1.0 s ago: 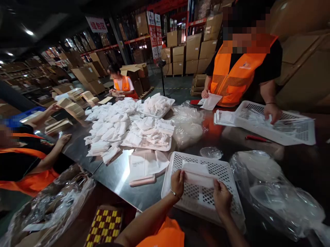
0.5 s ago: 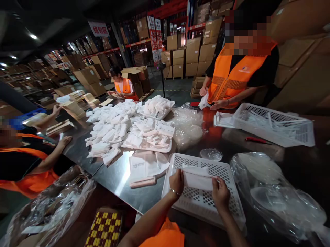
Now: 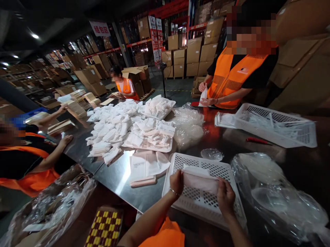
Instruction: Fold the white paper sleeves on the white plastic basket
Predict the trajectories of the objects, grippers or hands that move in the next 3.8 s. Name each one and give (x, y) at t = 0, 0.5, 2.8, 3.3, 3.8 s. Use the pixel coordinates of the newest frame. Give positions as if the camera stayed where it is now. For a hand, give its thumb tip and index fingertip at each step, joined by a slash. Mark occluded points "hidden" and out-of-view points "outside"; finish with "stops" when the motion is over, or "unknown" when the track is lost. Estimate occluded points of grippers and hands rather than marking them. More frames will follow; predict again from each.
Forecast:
white paper sleeve: (200, 180) (200, 181) (110, 154) stops

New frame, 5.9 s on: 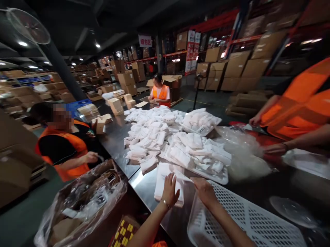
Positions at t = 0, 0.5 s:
white paper sleeve: (180, 175) (237, 227)
left hand: (177, 190)/(181, 181) (229, 207)/(224, 196)
right hand: (196, 183)/(189, 180) (247, 216)/(239, 209)

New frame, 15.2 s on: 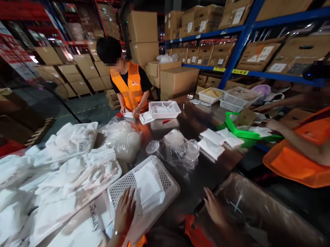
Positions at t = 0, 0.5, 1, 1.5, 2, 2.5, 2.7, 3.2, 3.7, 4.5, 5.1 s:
white paper sleeve: (149, 185) (150, 184) (151, 183) (150, 191) (149, 190) (144, 192) (148, 182) (156, 190) (151, 182) stops
left hand: (132, 201)/(135, 189) (145, 195)/(151, 188) (145, 195)/(154, 189) (138, 201)/(150, 192) (138, 198)/(142, 190) (130, 195)/(138, 186) (137, 198)/(145, 193) (147, 213)/(152, 206) (138, 191)/(144, 196) (134, 189)/(139, 191) (133, 189)/(138, 190)
right hand: (197, 189)/(195, 181) (160, 183)/(151, 186) (160, 181)/(161, 182) (166, 193)/(159, 187) (160, 187)/(159, 189) unknown

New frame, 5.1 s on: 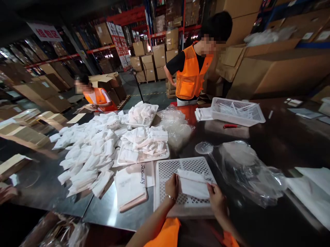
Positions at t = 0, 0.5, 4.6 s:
left hand: (175, 176)/(178, 180) (184, 177)/(186, 175) (188, 205)/(192, 197)
right hand: (207, 185)/(207, 186) (201, 183)/(200, 177) unknown

